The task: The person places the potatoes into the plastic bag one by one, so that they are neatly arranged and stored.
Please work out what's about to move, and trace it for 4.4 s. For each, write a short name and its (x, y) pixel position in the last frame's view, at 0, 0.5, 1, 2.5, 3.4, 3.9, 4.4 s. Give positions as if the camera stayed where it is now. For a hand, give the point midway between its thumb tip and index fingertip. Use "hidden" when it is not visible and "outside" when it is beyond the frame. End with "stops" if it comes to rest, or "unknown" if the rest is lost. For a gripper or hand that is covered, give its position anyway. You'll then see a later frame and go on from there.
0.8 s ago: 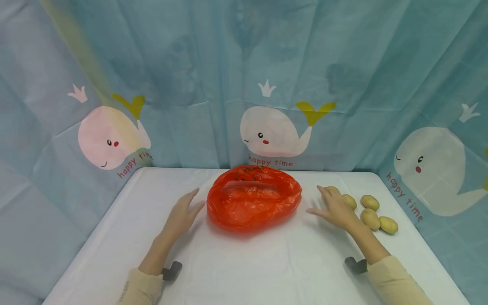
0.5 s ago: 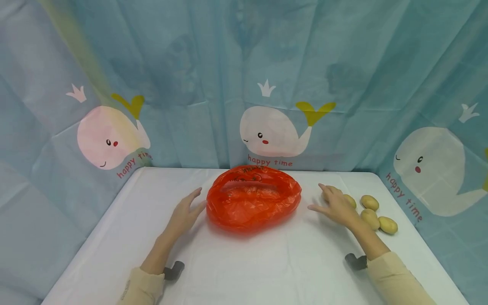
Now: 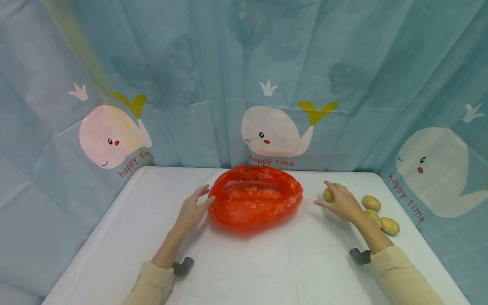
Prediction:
yellow potato: (331, 194) (331, 194) (331, 194) (330, 193) (320, 181) (308, 176) (295, 173)
right hand: (317, 192) (321, 191) (326, 191) (326, 193) (313, 181) (301, 177) (288, 174)

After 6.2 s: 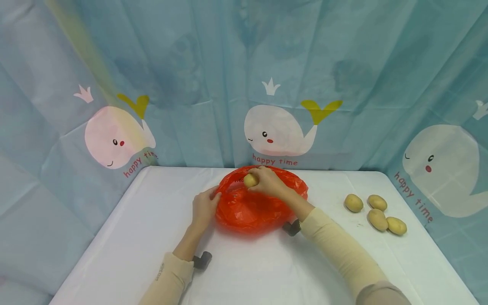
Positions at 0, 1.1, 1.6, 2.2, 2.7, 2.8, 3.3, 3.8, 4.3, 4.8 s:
yellow potato: (251, 180) (240, 194) stops
right hand: (243, 183) (230, 195) (229, 195) (230, 194) (236, 187) (239, 184) (258, 174) (280, 174) (304, 174) (324, 177)

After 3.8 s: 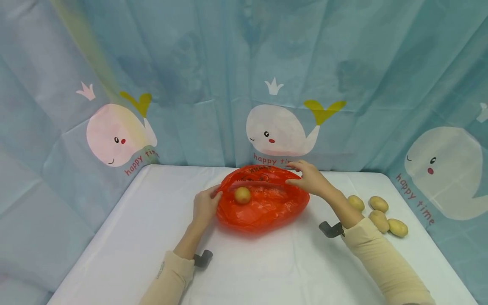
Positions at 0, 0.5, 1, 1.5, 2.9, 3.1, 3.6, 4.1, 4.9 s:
yellow potato: (355, 203) (355, 203) (355, 203) (355, 203) (353, 203) (353, 203) (353, 202) (350, 200) (345, 193)
right hand: (282, 174) (306, 175) (327, 177) (337, 186) (350, 202) (350, 202) (350, 202) (346, 199) (339, 191)

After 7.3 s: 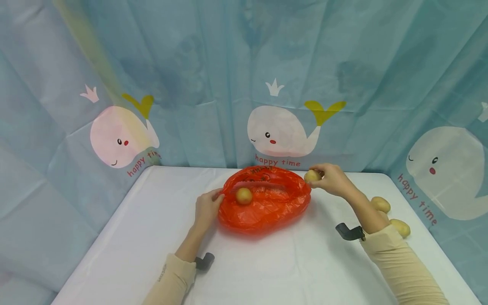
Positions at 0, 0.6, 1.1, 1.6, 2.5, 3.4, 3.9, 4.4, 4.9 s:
yellow potato: (313, 178) (303, 177) (294, 177) (282, 179) (266, 185) (260, 191) stops
right hand: (305, 178) (295, 178) (286, 178) (274, 181) (256, 187) (250, 192) (249, 194) (249, 193) (253, 190)

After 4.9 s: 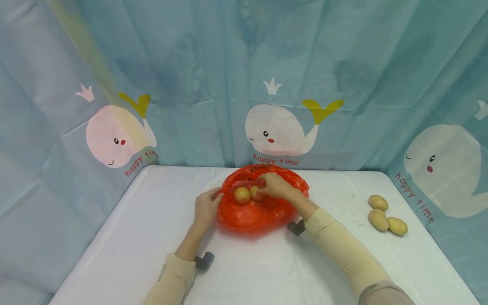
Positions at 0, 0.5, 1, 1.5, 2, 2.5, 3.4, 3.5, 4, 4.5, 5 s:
right hand: (251, 189) (255, 185) (265, 181) (285, 176) (303, 173) (323, 172) (358, 176) (361, 178) (370, 188) (378, 197) (380, 201)

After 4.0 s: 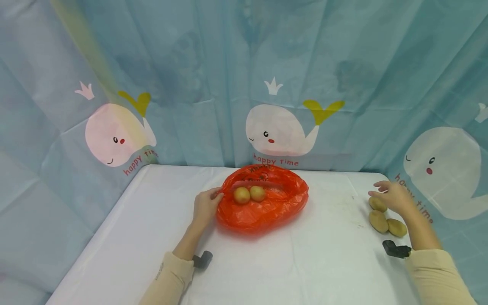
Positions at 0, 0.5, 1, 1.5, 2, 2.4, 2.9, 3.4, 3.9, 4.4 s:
yellow potato: (377, 204) (377, 204) (377, 204) (376, 204) (377, 203) (376, 203) (376, 201) (375, 197) (371, 192) (368, 188)
right hand: (370, 190) (377, 198) (379, 202) (378, 202) (378, 202) (378, 202) (377, 200) (374, 196) (369, 191) (364, 186)

